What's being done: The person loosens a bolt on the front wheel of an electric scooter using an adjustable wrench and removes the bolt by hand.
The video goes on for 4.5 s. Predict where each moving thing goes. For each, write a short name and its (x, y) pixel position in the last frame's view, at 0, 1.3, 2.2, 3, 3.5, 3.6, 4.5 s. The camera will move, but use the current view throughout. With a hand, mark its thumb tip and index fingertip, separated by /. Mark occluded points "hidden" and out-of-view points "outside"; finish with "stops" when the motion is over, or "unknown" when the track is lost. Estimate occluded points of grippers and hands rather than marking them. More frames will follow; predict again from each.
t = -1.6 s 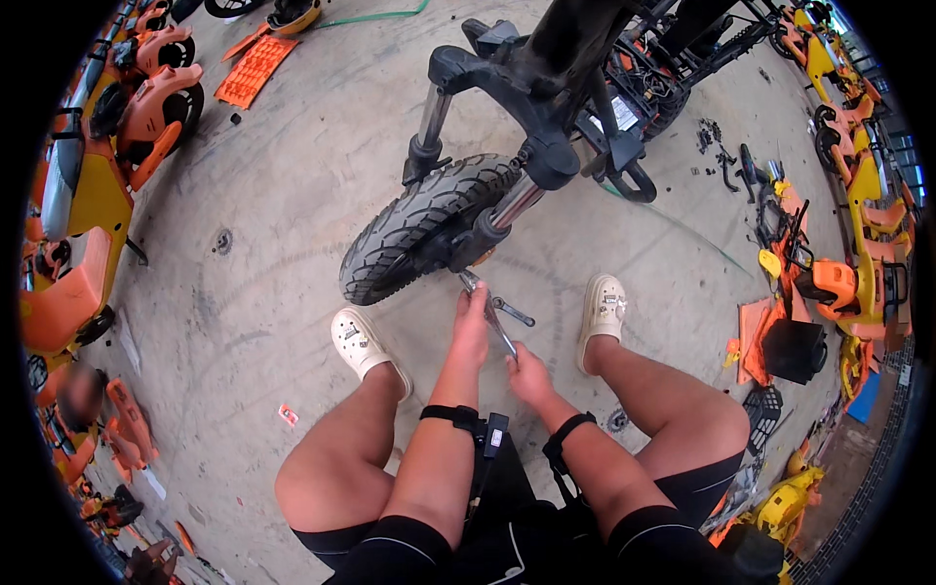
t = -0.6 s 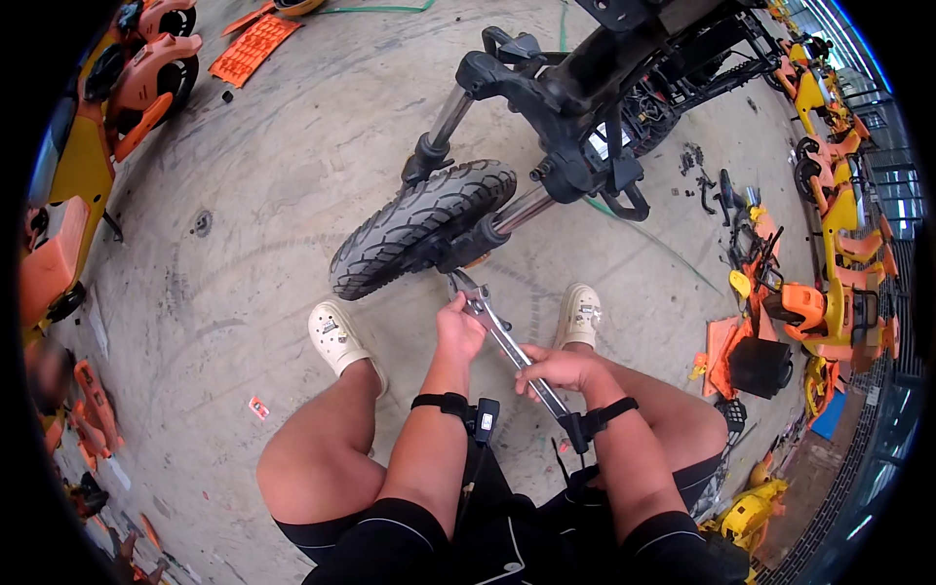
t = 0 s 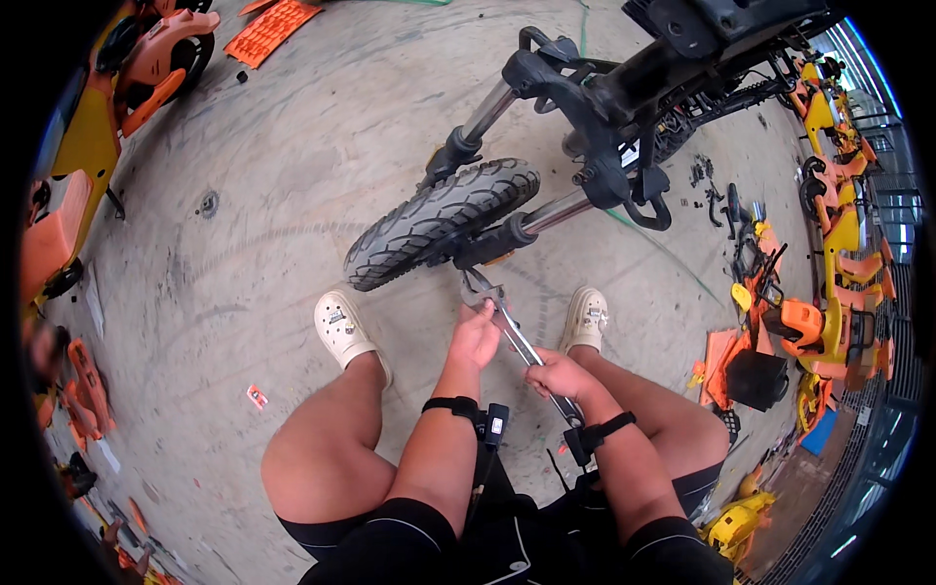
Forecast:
large silver adjustable wrench: (519, 341) (524, 345) (530, 336) (529, 338) (527, 351) (525, 352) (505, 353)
right hand: (525, 374)/(510, 352) (524, 373)/(514, 353) (533, 364)/(529, 351) (531, 361)/(528, 353) (525, 372)/(516, 354) (522, 377)/(512, 358) (499, 374)/(513, 356)

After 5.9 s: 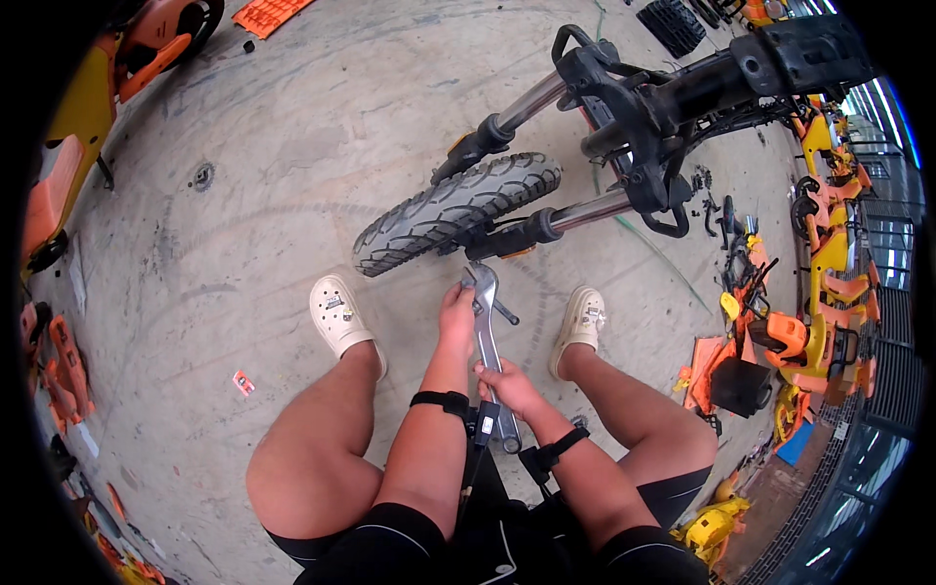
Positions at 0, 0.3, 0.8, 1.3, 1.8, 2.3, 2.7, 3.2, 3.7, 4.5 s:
large silver adjustable wrench: (490, 355) (499, 359) (501, 345) (501, 347) (493, 345) (460, 336) (461, 329) (409, 302) (418, 309) (458, 308)
left hand: (469, 286)/(468, 283) (477, 281)/(477, 281) (471, 276)/(477, 280) (478, 281)/(487, 282) (478, 281)/(483, 285) (468, 277)/(471, 288) (468, 276)/(472, 290) (492, 302)/(477, 297) (456, 443)/(448, 408) (465, 420)/(447, 376)
right hand: (476, 367)/(476, 372) (482, 361)/(480, 367) (486, 342)/(475, 348) (484, 346)/(474, 350) (477, 346)/(467, 349) (441, 326)/(434, 334) (443, 321)/(437, 329) (388, 306)/(380, 315) (396, 315)/(392, 325) (454, 297)/(458, 294)

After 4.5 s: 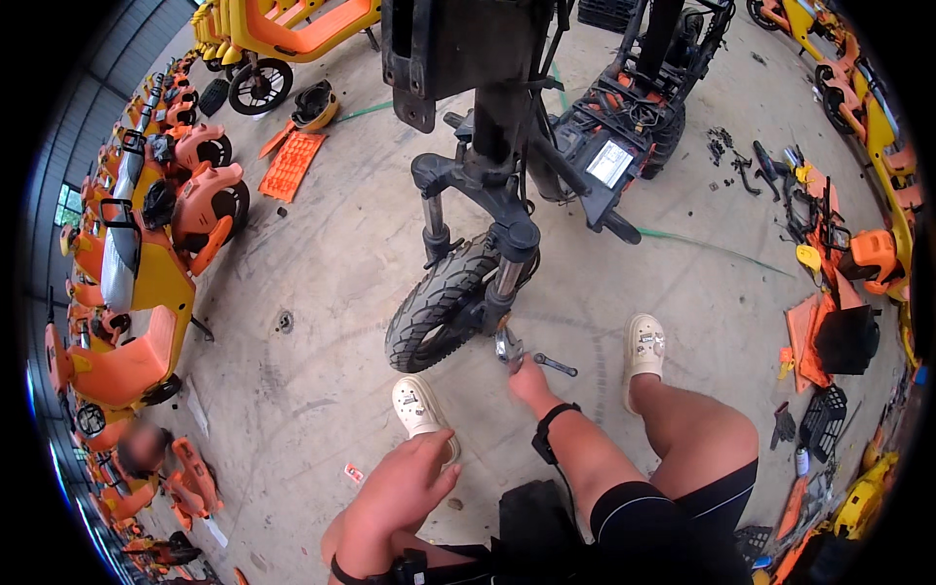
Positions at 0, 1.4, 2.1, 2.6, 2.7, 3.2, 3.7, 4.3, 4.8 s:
large silver adjustable wrench: (521, 374) (509, 382) (489, 402) (501, 382) (521, 380) (536, 401) (517, 389) (482, 400) (557, 381)
left hand: (460, 469)/(451, 437) (441, 411)/(432, 367) (406, 423)/(397, 383) (409, 448)/(403, 413) (418, 445)/(412, 408) (416, 414)/(408, 374) (422, 409)/(415, 368) (410, 394)/(402, 355) (405, 403)/(398, 365)
right hand: (514, 366)/(519, 362) (493, 360)/(488, 368) (488, 378)/(487, 376) (501, 361)/(504, 362) (519, 360)/(520, 363) (516, 371)/(515, 377) (497, 364)/(493, 368) (471, 367)/(474, 373) (538, 368)/(541, 363)

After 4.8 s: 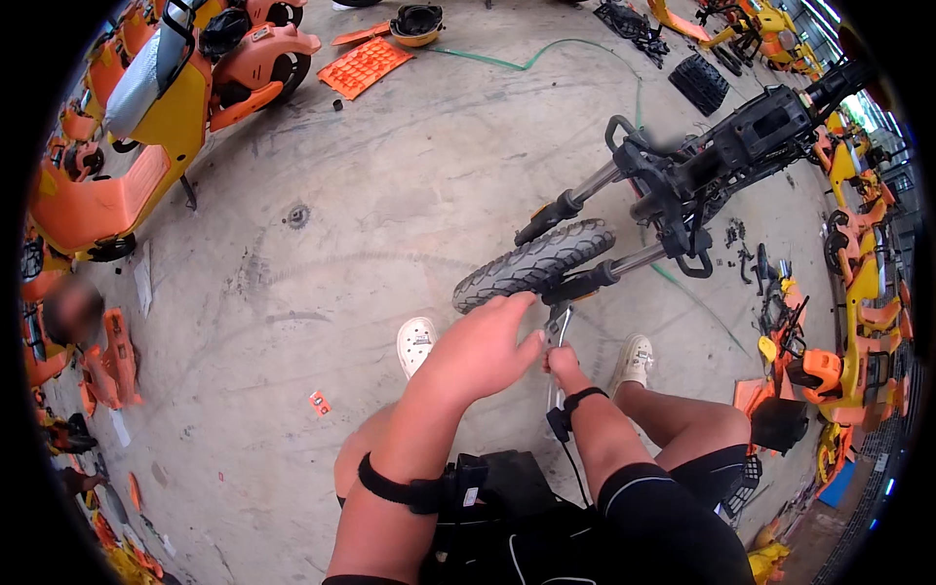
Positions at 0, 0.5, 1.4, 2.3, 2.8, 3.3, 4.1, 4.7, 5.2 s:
large silver adjustable wrench: (556, 366) (558, 371) (494, 353) (522, 360) (528, 365) (528, 388) (542, 374) (555, 336) (502, 360)
left hand: (534, 334)/(524, 297) (550, 316)/(540, 280) (511, 346)/(499, 309) (507, 362)/(498, 326) (530, 277)/(510, 291) (508, 371)/(506, 346) (538, 394)/(533, 358) (523, 390)/(518, 359) (499, 367)/(491, 322)
right hand: (544, 349)/(546, 345) (546, 345)/(542, 348) (481, 336)/(494, 340) (521, 339)/(530, 337) (536, 345)/(531, 343) (518, 362)/(513, 368) (542, 345)/(535, 347) (546, 319)/(542, 319) (493, 355)/(512, 346)

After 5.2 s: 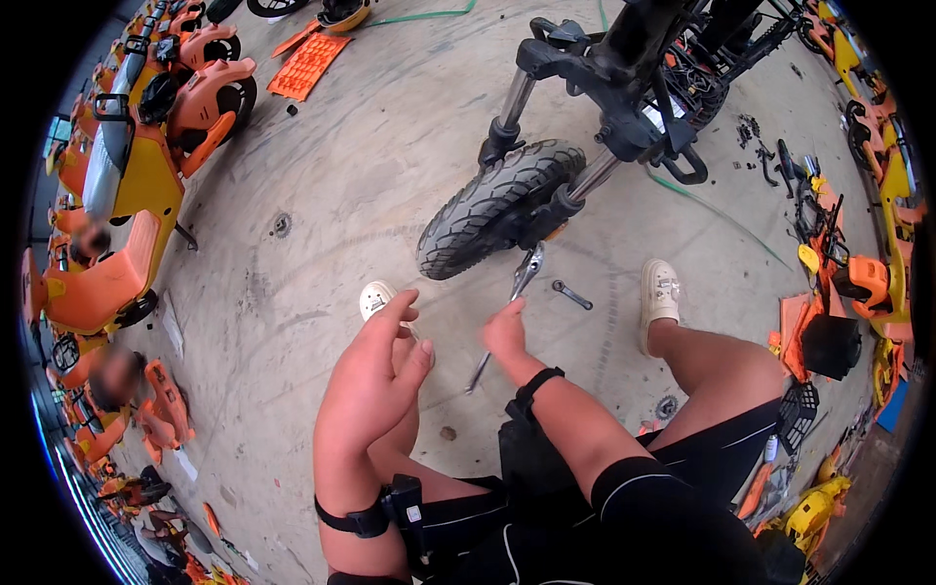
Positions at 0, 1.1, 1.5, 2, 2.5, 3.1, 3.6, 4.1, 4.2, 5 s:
large silver adjustable wrench: (503, 319) (505, 310) (486, 323) (550, 328) (553, 347) (495, 353) (458, 371) (435, 378) (428, 367) (476, 352)
left hand: (429, 345)/(415, 295) (445, 322)/(432, 275) (421, 327)/(411, 279) (427, 317)/(416, 276) (484, 298)/(470, 258) (518, 321)/(513, 314) (487, 324)/(485, 309) (487, 309)/(479, 304) (485, 306)/(479, 293) (469, 309)/(464, 301)
right hand: (492, 315)/(511, 302) (503, 284)/(501, 285) (479, 309)/(503, 300) (534, 297)/(537, 298) (543, 309)/(542, 311) (543, 362)/(542, 355) (685, 200)/(686, 182) (678, 221)/(675, 211) (677, 228)/(666, 213) (661, 235)/(649, 216)

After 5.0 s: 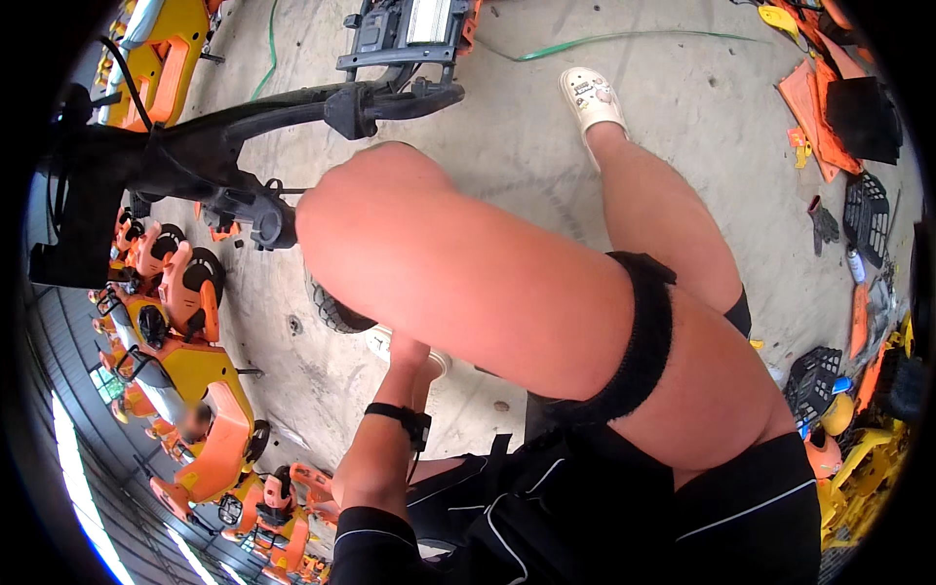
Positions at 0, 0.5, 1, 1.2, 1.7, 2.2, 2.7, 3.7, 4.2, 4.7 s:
large silver adjustable wrench: (441, 358) (467, 332) (504, 332) (517, 300) (527, 303) (525, 303) (524, 303) (518, 302) stops
left hand: (431, 316)/(427, 308) (468, 311)/(460, 315) (499, 342)/(480, 324) (407, 362)/(393, 333) (384, 331)/(368, 302) (391, 322)/(378, 295) (399, 320)/(388, 292) stops
right hand: (375, 272)/(365, 252) (458, 291)/(476, 281) (471, 286)/(479, 286) (469, 269)/(480, 274) (469, 270)/(489, 283) (464, 271)/(489, 282) (466, 273)/(486, 285) (464, 268)/(480, 280) (453, 270)/(478, 281) (459, 273)/(482, 280)

